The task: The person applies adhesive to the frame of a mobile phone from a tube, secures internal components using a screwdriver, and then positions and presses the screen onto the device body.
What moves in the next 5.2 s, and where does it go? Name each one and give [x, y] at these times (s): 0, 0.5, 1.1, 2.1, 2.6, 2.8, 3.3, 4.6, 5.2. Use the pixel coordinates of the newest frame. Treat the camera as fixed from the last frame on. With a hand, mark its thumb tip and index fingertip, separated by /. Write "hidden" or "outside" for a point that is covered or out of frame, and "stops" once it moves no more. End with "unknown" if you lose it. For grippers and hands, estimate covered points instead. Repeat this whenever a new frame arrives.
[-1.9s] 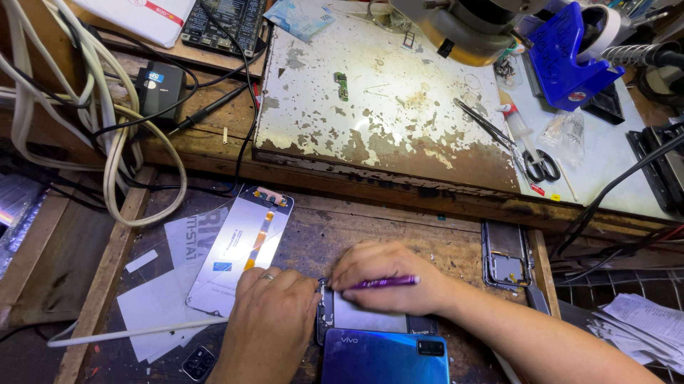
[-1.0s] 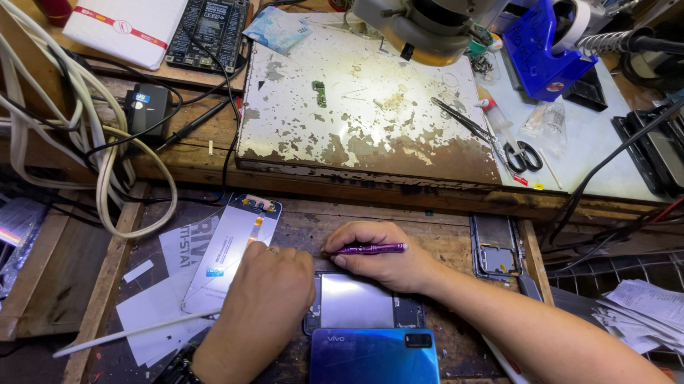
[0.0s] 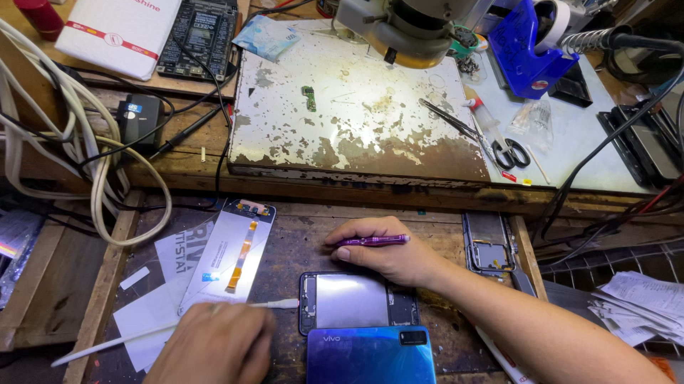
purple precision screwdriver: [372, 241] [369, 280] [361, 284] [357, 282] [353, 280] [354, 276] [413, 258] [455, 250] [455, 250]
red and white adhesive tube: [502, 359] [502, 359] [502, 359] [502, 359] [502, 359] [502, 359] [502, 359] [502, 359] [553, 342]
left hand: [261, 335]/[259, 324] [266, 364]/[264, 341] [306, 322]/[301, 282] [306, 323]/[300, 284] [305, 324]/[300, 284] [307, 322]/[300, 284] [297, 278]/[299, 281] [352, 362]/[349, 349] [365, 375]/[361, 363]
right hand: [340, 256]/[327, 246] [339, 292]/[331, 284] [328, 291]/[326, 282] [323, 290]/[317, 279] [321, 290]/[312, 280] [324, 291]/[314, 280] [382, 267]/[373, 256] [501, 303]/[494, 279] [557, 367]/[543, 312]

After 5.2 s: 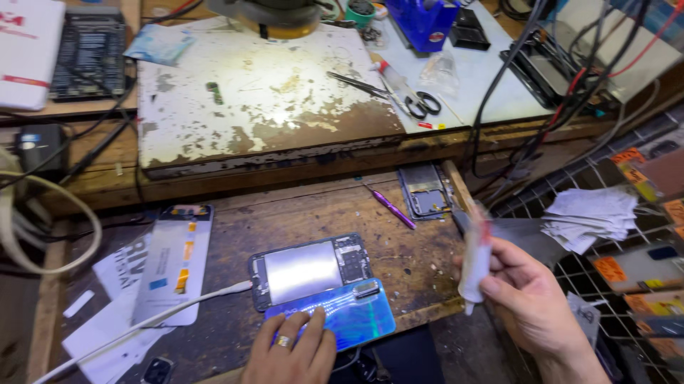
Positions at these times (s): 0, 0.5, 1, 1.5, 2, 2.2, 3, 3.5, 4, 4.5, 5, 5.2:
red and white adhesive tube: [474, 261] [428, 287] [418, 276] [459, 241] [443, 245] [434, 259] [300, 239] [285, 258] [284, 255] [285, 248] [286, 237] [286, 235]
left hand: [325, 342]/[320, 332] [334, 364]/[327, 323] [349, 360]/[339, 314] [347, 345]/[327, 292] [350, 358]/[342, 306] [366, 356]/[342, 303] [281, 361]/[263, 359] [285, 358]/[264, 361] stops
right hand: [481, 282]/[467, 240] [436, 303]/[417, 272] [435, 288]/[407, 258] [465, 250]/[454, 230] [443, 258]/[437, 239] [425, 277]/[418, 254] [290, 261]/[286, 251] [275, 280]/[269, 274] [272, 276]/[265, 273] [274, 268]/[269, 264] [271, 255]/[269, 254] [272, 253]/[269, 252]

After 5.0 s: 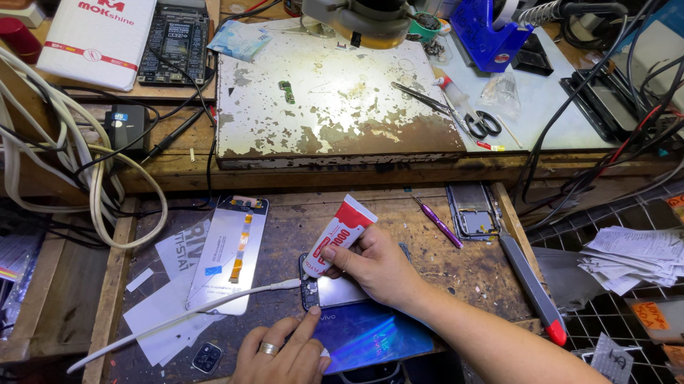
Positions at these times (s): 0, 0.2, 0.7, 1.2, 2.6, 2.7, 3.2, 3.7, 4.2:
red and white adhesive tube: [339, 236] [339, 233] [341, 227] [341, 228] [359, 221] [361, 221] [375, 220] [395, 218] [417, 217]
right hand: [327, 251]/[323, 250] [328, 249]/[324, 248] [328, 241]/[324, 244] [329, 242]/[323, 244] [346, 232]/[337, 236] [347, 232]/[338, 236] [364, 229]/[354, 232] [384, 225]/[374, 231] [405, 224]/[396, 228]

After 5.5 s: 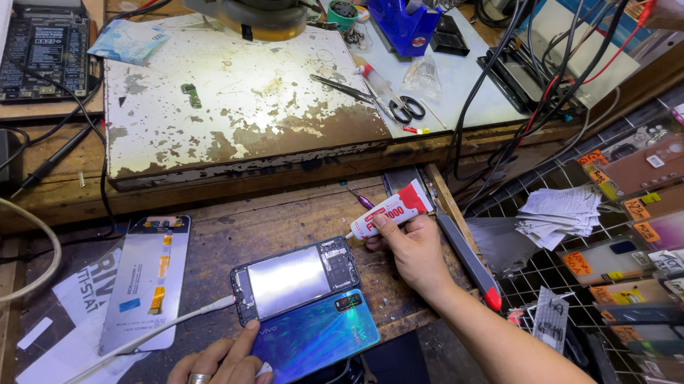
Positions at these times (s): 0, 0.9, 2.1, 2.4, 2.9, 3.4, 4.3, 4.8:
red and white adhesive tube: [390, 211] [394, 219] [406, 246] [406, 250] [394, 254] [384, 257] [370, 261] [290, 273]
left hand: [268, 368]/[251, 367] [268, 372]/[246, 375] [271, 369]/[247, 376] [273, 370]/[247, 375] [271, 370]/[250, 372] [273, 371]/[248, 377] [270, 373]/[249, 378] [259, 381]/[242, 382]
right hand: [379, 218]/[371, 224] [383, 224]/[375, 228] [396, 252]/[388, 251] [395, 259]/[388, 261] [384, 264]/[376, 266] [373, 266]/[366, 267] [361, 273]/[354, 271] [280, 291]/[273, 286]

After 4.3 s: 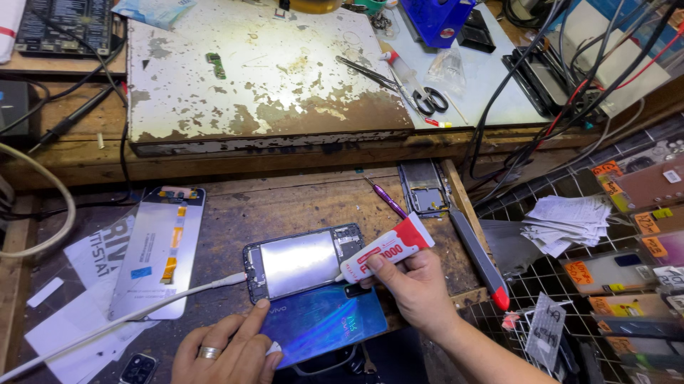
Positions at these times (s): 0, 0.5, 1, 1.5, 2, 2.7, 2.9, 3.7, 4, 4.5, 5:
red and white adhesive tube: [386, 250] [307, 254] [296, 257] [298, 259] [311, 257] [341, 252] [347, 252] [365, 247] [374, 245] [393, 242] [397, 236]
right hand: [376, 260]/[369, 258] [297, 271]/[289, 265] [285, 276]/[278, 270] [286, 279]/[279, 270] [300, 275]/[291, 264] [328, 269]/[320, 265] [334, 267]/[325, 263] [354, 260]/[346, 260] [363, 259]/[357, 256] [383, 254]/[376, 249] [389, 248]/[382, 243]

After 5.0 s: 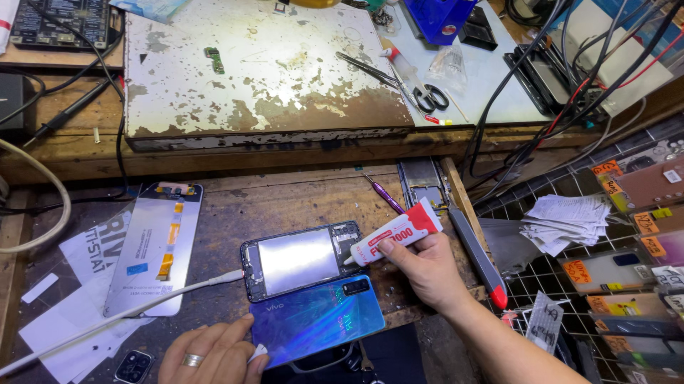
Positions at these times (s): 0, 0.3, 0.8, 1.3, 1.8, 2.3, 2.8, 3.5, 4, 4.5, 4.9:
red and white adhesive tube: [395, 234] [396, 236] [390, 236] [389, 228] [387, 223] [384, 218] [381, 211] [379, 204] [385, 216] [306, 220] [306, 213]
right hand: [387, 245]/[380, 240] [386, 248]/[380, 246] [381, 247]/[373, 247] [378, 239]/[370, 239] [377, 232]/[369, 234] [375, 226]/[366, 226] [370, 218]/[362, 218] [368, 213]/[360, 212] [374, 221]/[367, 222] [292, 238]/[287, 228] [293, 227]/[286, 223]

